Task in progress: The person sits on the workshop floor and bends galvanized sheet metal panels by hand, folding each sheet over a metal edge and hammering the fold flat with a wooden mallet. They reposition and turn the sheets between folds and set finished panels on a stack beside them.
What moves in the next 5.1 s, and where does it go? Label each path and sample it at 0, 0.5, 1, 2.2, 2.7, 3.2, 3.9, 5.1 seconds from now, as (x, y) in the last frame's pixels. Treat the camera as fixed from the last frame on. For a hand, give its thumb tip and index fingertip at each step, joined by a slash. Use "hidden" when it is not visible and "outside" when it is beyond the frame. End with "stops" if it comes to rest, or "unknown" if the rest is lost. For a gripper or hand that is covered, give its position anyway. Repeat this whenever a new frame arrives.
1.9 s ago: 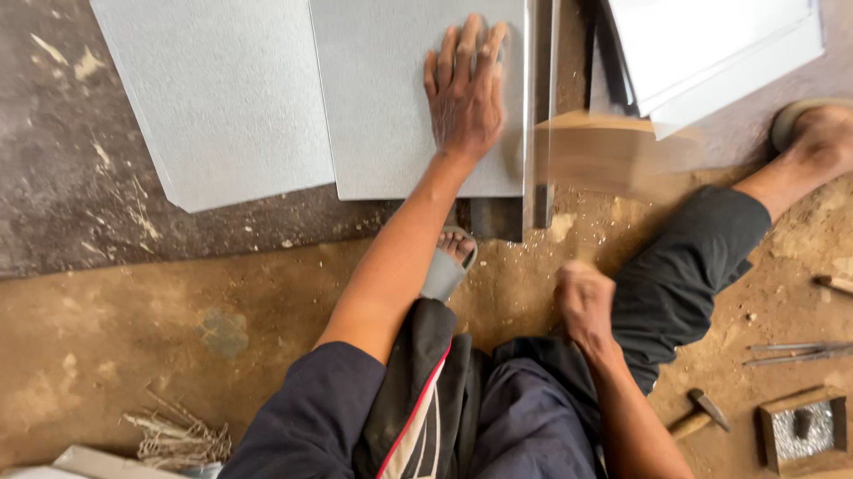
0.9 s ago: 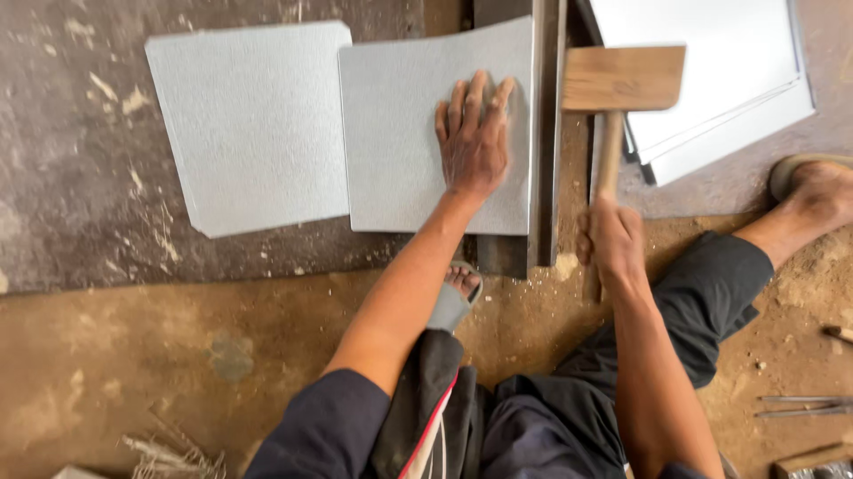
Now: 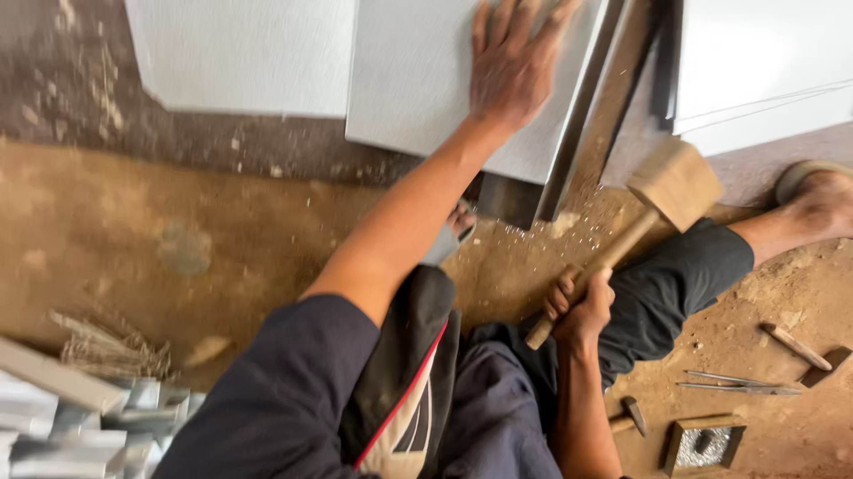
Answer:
wooden mallet: (669, 190) (734, 150) (747, 75) (656, 209) stops
galvanized metal sheet: (467, 60) (474, 53) (481, 37) (473, 42) (515, 60) (511, 124) (456, 70) (487, 70)
left hand: (544, 37)/outside (539, 36)/(592, 4) (539, 36)/(590, 1) (477, 179)/(486, 183) (418, 107)/(409, 83) (411, 77)/(398, 70) (502, 136)/outside (466, 96)/outside
right hand: (595, 265)/(570, 290) (642, 224)/(600, 229) (657, 179)/(615, 199) (578, 250)/(556, 268) (599, 243)/(604, 234) (586, 194)/(586, 184) (466, 185)/(459, 108) (529, 149)/(530, 97)

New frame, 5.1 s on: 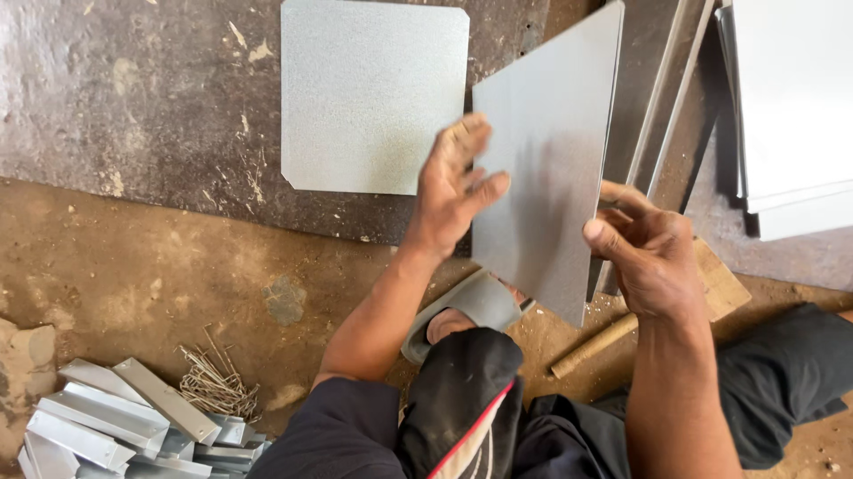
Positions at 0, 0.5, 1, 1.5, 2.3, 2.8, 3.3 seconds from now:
galvanized metal sheet: (546, 160) (504, 161) (499, 158) (407, 162) (364, 109) stops
galvanized metal sheet: hidden hidden hidden (561, 183) (537, 159) (533, 136) (529, 128)
left hand: (521, 181)/(487, 108) (530, 226)/(499, 117) (519, 227)/(492, 117) (369, 171)/(364, 127) (478, 145)/(459, 88) (581, 205)/(635, 153) (576, 207)/(617, 162)
right hand: (580, 223)/(582, 181) (523, 245)/(518, 178) (505, 249)/(508, 185) (638, 228)/(633, 235) (627, 186)/(626, 229) (620, 169)/(608, 205) (605, 313)/(632, 326)

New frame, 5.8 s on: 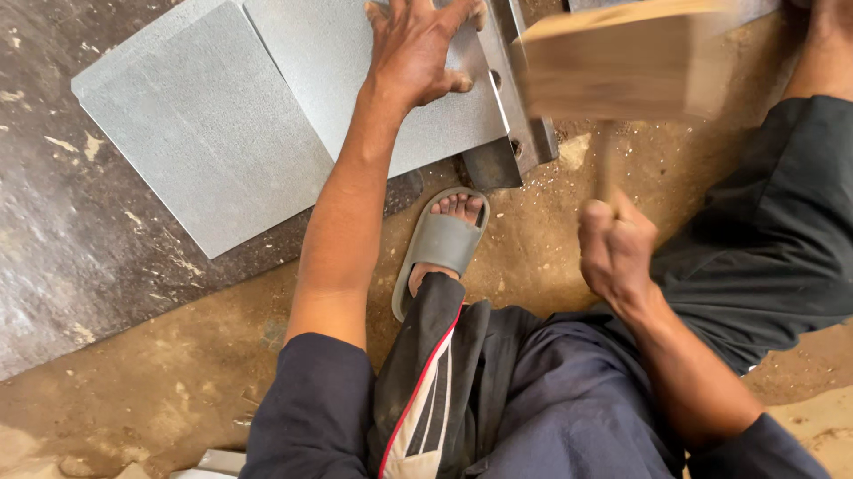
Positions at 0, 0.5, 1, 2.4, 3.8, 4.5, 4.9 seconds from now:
wooden mallet: (620, 73) (574, 103) (597, 104) outside outside outside outside
galvanized metal sheet: (380, 60) (377, 76) (387, 79) (392, 57) (389, 55) (392, 58) (382, 58)
left hand: (464, 84)/(468, 8) (469, 81)/(471, 13) (472, 82)/(483, 7) (484, 95)/outside (484, 97)/outside (483, 84)/outside (439, 16)/outside
right hand: (598, 204)/(591, 220) (607, 204)/(595, 233) (609, 202)/(606, 235) (571, 18)/(564, 57) outside/(597, 22) outside/(572, 47) (575, 108)/(581, 140)

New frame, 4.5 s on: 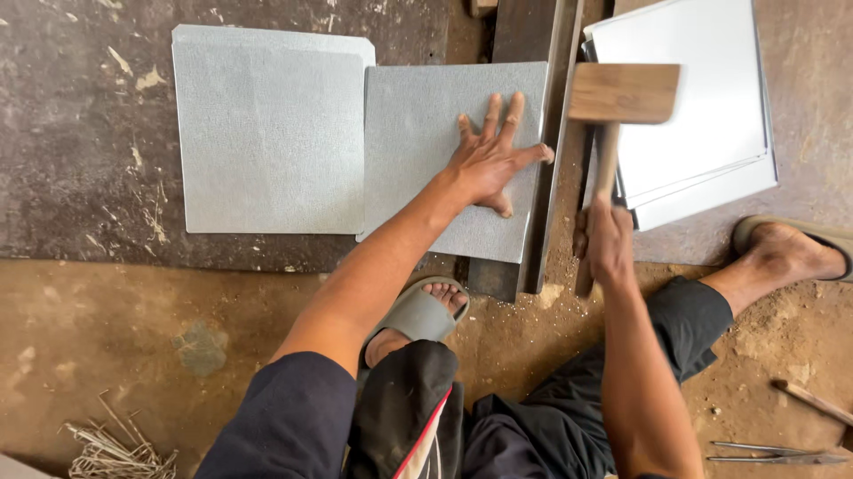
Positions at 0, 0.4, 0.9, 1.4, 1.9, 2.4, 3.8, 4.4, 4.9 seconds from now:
wooden mallet: (621, 102) (574, 156) (631, 236) (706, 259) (741, 194) (654, 144) (665, 206) (586, 249) (607, 258)
left hand: (508, 214)/(544, 148) (497, 152)/(506, 115) (498, 153)/(509, 117) (501, 148)/(514, 115) (504, 149)/(522, 115) (509, 149)/(527, 116) (520, 228)/(526, 134) (521, 224)/(525, 134) (479, 277)/(507, 211)
right hand: (599, 195)/(581, 224) (576, 267)/(568, 291) (567, 318)/(558, 332) (584, 321)/(562, 333) (611, 271)/(587, 283) (611, 232)/(586, 250) (604, 281)/(576, 295) (575, 334)/(558, 357) (579, 322)/(564, 346)

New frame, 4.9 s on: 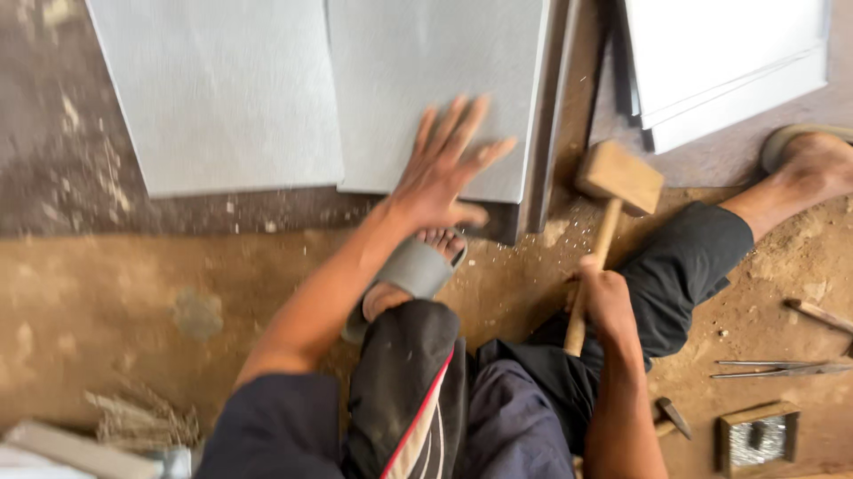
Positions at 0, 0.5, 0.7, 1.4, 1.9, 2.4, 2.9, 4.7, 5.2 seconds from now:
wooden mallet: (618, 186) (612, 193) (612, 193) (612, 193) (612, 193) (612, 193) (612, 193) (618, 165) (583, 180)
galvanized metal sheet: (220, 80) (220, 80) (220, 80) (225, 76) (224, 79) (419, 63) (452, 54) (435, 83) (424, 87)
galvanized metal sheet: (437, 87) (462, 119) (635, 85) outside stops
left hand: (478, 218)/(506, 142) (504, 253)/(530, 221) (445, 199)/(437, 158) (211, 140)/(141, 115) (148, 139)/(135, 152) (296, 110)/(309, 135) (350, 119)/(321, 87) (497, 134)/(530, 75) (496, 143)/(525, 88)
right hand: (586, 257)/(570, 282) (545, 175)/(538, 174) (694, 194)/(708, 213) (471, 171)/(480, 140) (400, 207)/(399, 182) (568, 173)/(547, 164) (514, 161)/(518, 171) (580, 273)/(562, 291) (574, 282)/(553, 301)

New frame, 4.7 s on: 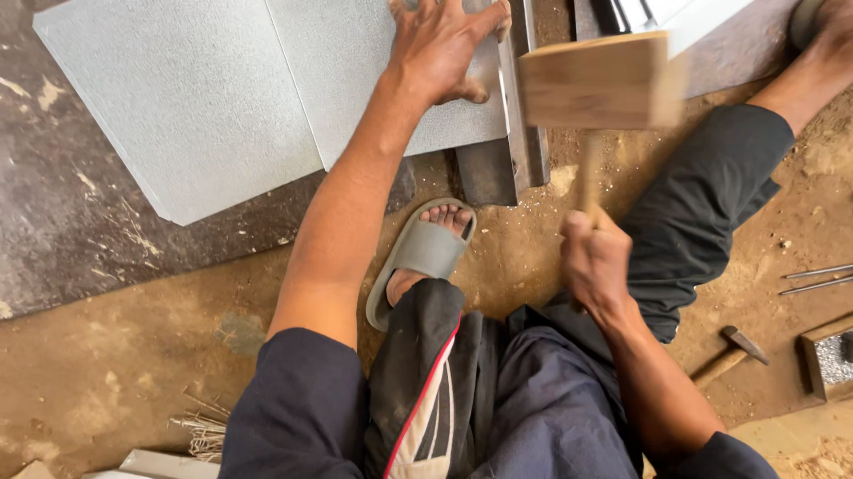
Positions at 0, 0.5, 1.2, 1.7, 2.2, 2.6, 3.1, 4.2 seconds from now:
wooden mallet: (600, 90) (571, 117) (642, 108) outside outside outside outside outside
galvanized metal sheet: (380, 60) (376, 68) (383, 67) (381, 36) stops
left hand: (476, 94)/(491, 22) (479, 104)/(492, 37) (491, 94)/outside (489, 79)/outside (486, 85)/(504, 9) (489, 86)/outside stops
right hand: (591, 216)/(578, 238) (590, 226)/(574, 251) (614, 205)/(595, 246) (556, 95)/(550, 138) (575, 33)/(568, 73) (571, 29)/(560, 76) (596, 3)/(572, 67) (588, 56)/(580, 100)

